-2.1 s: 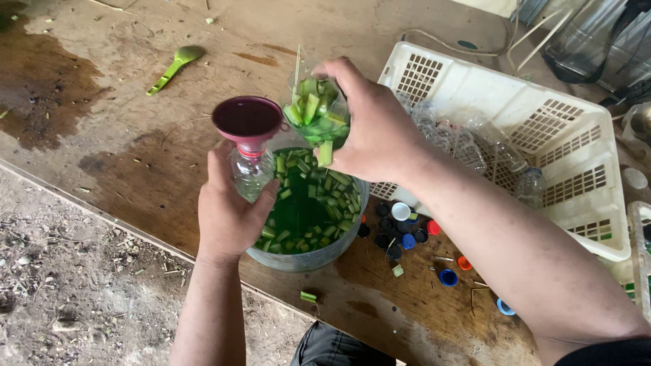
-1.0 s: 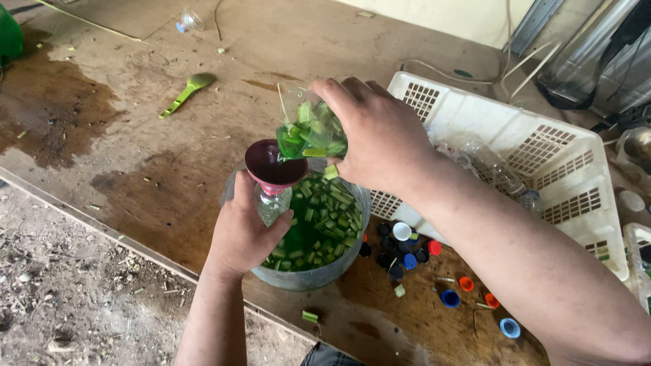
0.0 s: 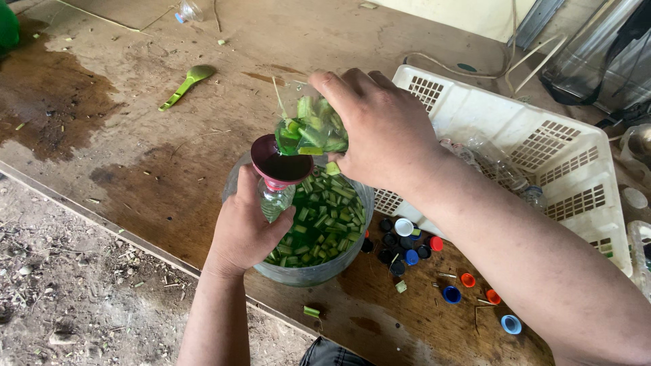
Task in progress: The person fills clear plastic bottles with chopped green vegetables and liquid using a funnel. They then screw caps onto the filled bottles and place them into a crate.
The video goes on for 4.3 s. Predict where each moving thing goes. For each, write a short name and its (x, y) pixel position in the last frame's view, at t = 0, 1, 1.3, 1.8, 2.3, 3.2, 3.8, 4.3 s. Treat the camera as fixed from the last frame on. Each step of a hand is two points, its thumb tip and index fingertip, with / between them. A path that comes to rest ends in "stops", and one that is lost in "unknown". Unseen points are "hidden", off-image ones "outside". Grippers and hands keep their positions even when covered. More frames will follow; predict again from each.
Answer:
maroon plastic funnel: (281, 161) (279, 158) (264, 153) (266, 152) (264, 149) (268, 145) (261, 142) (262, 142)
clear plastic scoop cup: (310, 121) (316, 121) (331, 159) (318, 184) stops
right hand: (336, 156)/(320, 78) (332, 160)/(325, 82) (327, 205)/(329, 139) (322, 221)/(324, 165) (310, 220)/(327, 156) (309, 217)/(335, 160) stops

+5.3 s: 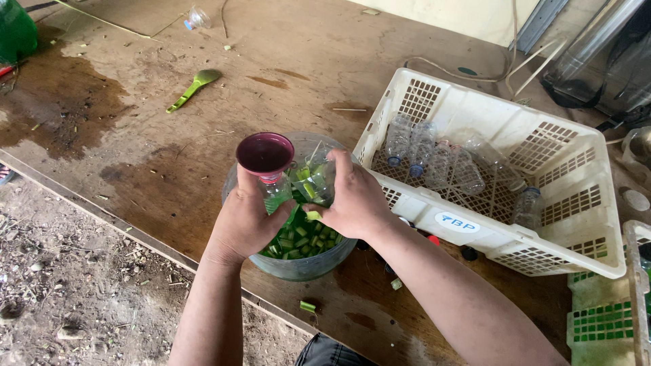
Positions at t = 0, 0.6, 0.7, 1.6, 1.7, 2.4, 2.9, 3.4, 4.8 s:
maroon plastic funnel: (265, 155) (266, 157) (265, 158) (273, 164) (273, 164) (276, 164) (275, 164) (269, 161) (269, 159)
clear plastic scoop cup: (313, 180) (317, 174) (316, 173) (315, 133) (315, 133) (310, 127) (312, 127) (324, 172) (316, 179)
left hand: (291, 202)/(256, 146) (301, 203)/(261, 148) (296, 201)/(263, 151) (298, 207)/(274, 161) (298, 207)/(275, 161) (298, 208)/(271, 157) stops
right hand: (307, 209)/(333, 156) (305, 205)/(334, 151) (307, 204)/(335, 150) (325, 161)/(313, 89) (327, 162)/(311, 89) (325, 156)/(298, 84) (323, 157)/(309, 80) (306, 198)/(329, 142) (308, 206)/(331, 153)

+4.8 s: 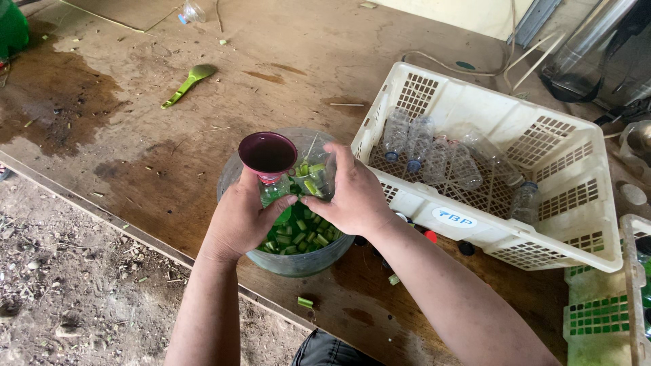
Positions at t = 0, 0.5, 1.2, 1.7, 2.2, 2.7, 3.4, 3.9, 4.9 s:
clear plastic scoop cup: (315, 174) (315, 174) (314, 173) (313, 173) (316, 175) (328, 133) (311, 125) (306, 124) (301, 123)
left hand: (295, 199)/(266, 150) (294, 200)/(264, 149) (294, 200)/(266, 152) (291, 197)/(258, 148) (291, 197)/(255, 146) (295, 203)/(267, 156) (296, 206)/(275, 161) stops
right hand: (307, 202)/(330, 148) (305, 203)/(330, 146) (304, 202)/(330, 147) (305, 205)/(329, 150) (305, 202)/(333, 148) (315, 164)/(333, 90) (328, 151)/(293, 85) (330, 140)/(283, 82) (331, 109)/(278, 87)

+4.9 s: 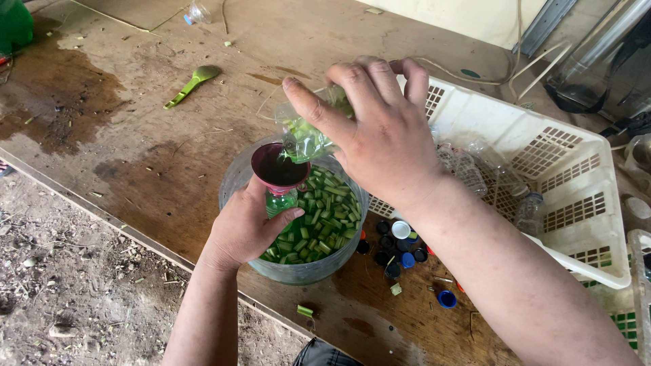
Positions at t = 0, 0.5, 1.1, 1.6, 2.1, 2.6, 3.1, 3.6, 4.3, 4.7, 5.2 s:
clear plastic bottle: (281, 204) (281, 204) (280, 200) (279, 197) (275, 193) (274, 192) (274, 196) stops
maroon plastic funnel: (280, 166) (280, 166) (275, 161) (273, 157) (265, 153) (262, 151) (266, 156) (271, 158) (270, 147) (269, 143) (266, 139)
clear plastic scoop cup: (312, 128) (299, 132) (332, 145) (319, 180) (314, 184) (316, 206) (325, 225) stops
left hand: (300, 211)/(281, 161) (301, 211)/(279, 166) (300, 207)/(279, 158) (299, 205)/(275, 157) (295, 199)/(270, 152) (296, 199)/(269, 150) (296, 203)/(274, 154) (298, 203)/(276, 152) (299, 206)/(270, 151) (298, 206)/(270, 151) (299, 205)/(273, 156)
right hand: (340, 113)/(289, 91) (318, 114)/(265, 103) (314, 179)/(339, 108) (310, 205)/(327, 148) (311, 214)/(324, 162) (324, 244)/(320, 186) (315, 184)/(312, 157) (262, 188)/(269, 114) (260, 179)/(272, 106) (261, 178)/(270, 99) (259, 174)/(269, 92)

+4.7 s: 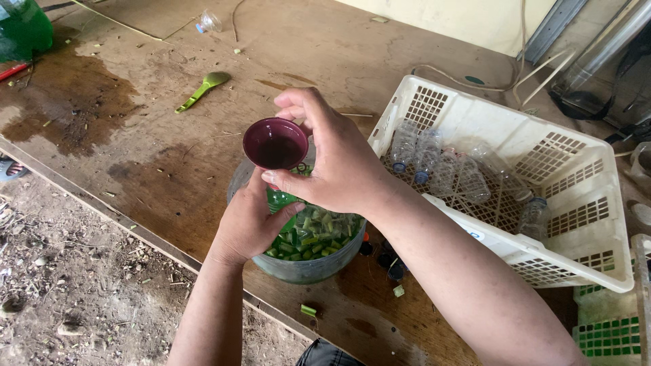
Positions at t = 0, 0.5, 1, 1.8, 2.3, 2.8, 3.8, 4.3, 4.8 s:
maroon plastic funnel: (276, 143) (273, 139) (274, 137) (275, 160) (266, 158) (269, 159) (251, 153) (267, 160) (274, 163)
clear plastic scoop cup: (329, 223) (329, 223) (329, 223) (329, 223) (313, 215) (316, 216) (329, 176) (336, 139) (313, 139)
left hand: (302, 205)/(276, 152) (303, 205)/(279, 157) (301, 205)/(276, 158) (302, 206)/(284, 160) (299, 198)/(277, 159) (301, 198)/(280, 159) (294, 189)/(270, 159) (298, 201)/(274, 160) (299, 203)/(273, 157)
right hand: (267, 176)/(277, 102) (265, 172)/(277, 95) (266, 171)/(276, 94) (267, 191)/(276, 119) (322, 231)/(316, 195) (334, 234)/(316, 202) (344, 200)/(322, 158) (339, 170)/(329, 108) (326, 164)/(301, 102)

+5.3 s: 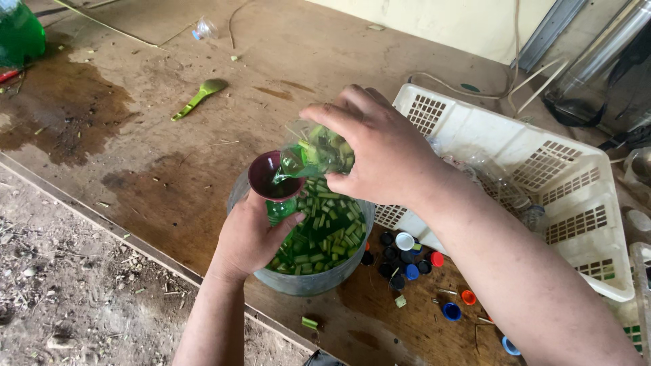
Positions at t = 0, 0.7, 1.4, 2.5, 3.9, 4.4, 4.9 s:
maroon plastic funnel: (277, 176) (280, 172) (281, 175) (268, 165) (281, 151) (280, 144) (278, 144)
clear plastic scoop cup: (317, 150) (324, 148) (326, 146) (315, 206) (326, 233) stops
right hand: (333, 176)/(306, 112) (332, 174)/(312, 109) (328, 170)/(316, 104) (324, 236)/(329, 192) (275, 179)/(293, 111) (272, 174)/(292, 105) (269, 174)/(290, 104)

